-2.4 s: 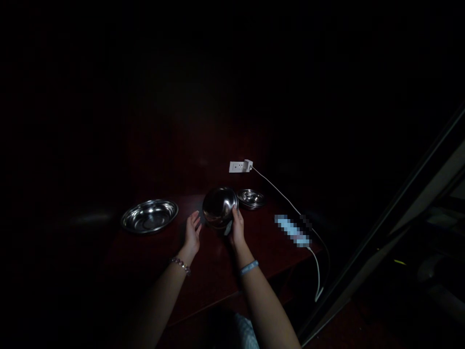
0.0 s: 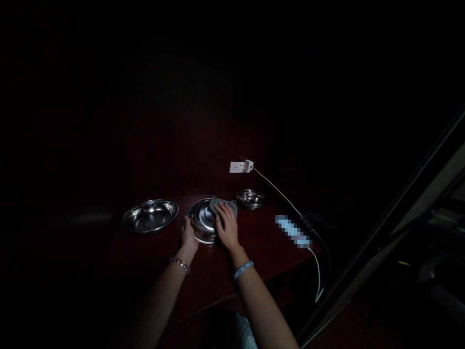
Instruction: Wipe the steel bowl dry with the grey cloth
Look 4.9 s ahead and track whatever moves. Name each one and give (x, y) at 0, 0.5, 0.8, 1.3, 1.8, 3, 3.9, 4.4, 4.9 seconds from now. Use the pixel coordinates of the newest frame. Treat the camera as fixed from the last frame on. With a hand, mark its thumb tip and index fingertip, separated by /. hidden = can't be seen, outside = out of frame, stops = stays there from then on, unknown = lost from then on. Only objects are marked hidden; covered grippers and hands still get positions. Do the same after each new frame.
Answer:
grey cloth: (222, 207) (205, 219) (213, 219) (220, 207) (228, 207) (232, 204) (222, 203) (194, 222) (207, 221)
right hand: (217, 217)/(213, 205) (202, 228)/(197, 225) (220, 214)/(213, 220) (222, 213)/(221, 204) (225, 217)/(230, 205) (230, 211)/(232, 200) (224, 214)/(222, 200) (199, 232)/(192, 221) (208, 225)/(203, 221)

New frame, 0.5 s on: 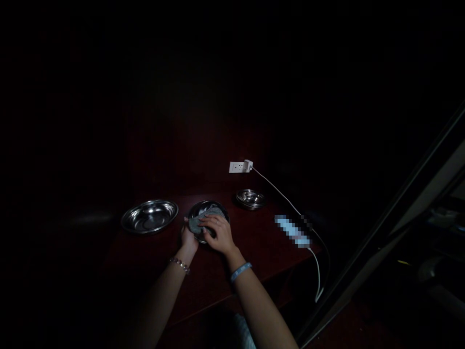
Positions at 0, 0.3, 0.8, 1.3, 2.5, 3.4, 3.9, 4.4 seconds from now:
grey cloth: (205, 219) (213, 220) (220, 208) (227, 208) (231, 204) (221, 203) (193, 223) (206, 221)
right hand: (202, 229)/(197, 225) (219, 214)/(213, 220) (222, 213)/(220, 205) (225, 218)/(230, 205) (230, 211)/(232, 200) (223, 214)/(222, 201) (199, 232)/(191, 221) (208, 225)/(202, 221)

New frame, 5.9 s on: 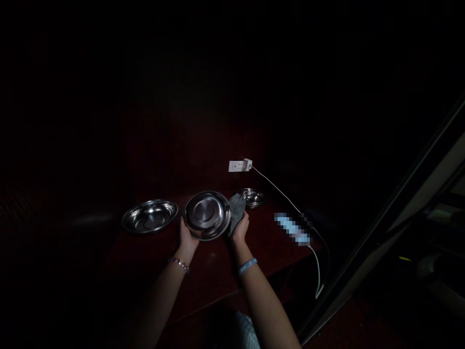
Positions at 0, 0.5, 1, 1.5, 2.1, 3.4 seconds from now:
round steel bowl: (207, 215) (208, 216) (208, 217) (208, 216) (210, 218) (215, 209)
grey cloth: (239, 212) (234, 215) (229, 218) (229, 219) (231, 220) (234, 220)
left hand: (186, 213)/(193, 207) (186, 214)/(195, 207) (186, 215)/(194, 208) (186, 214)/(195, 208) (190, 212)/(196, 207) (195, 211)/(200, 208)

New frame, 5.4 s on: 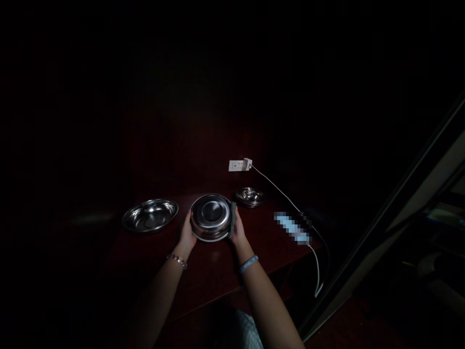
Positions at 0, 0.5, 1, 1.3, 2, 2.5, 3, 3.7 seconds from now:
grey cloth: (233, 219) (229, 221) (236, 220) (237, 220) (221, 221) (234, 220) stops

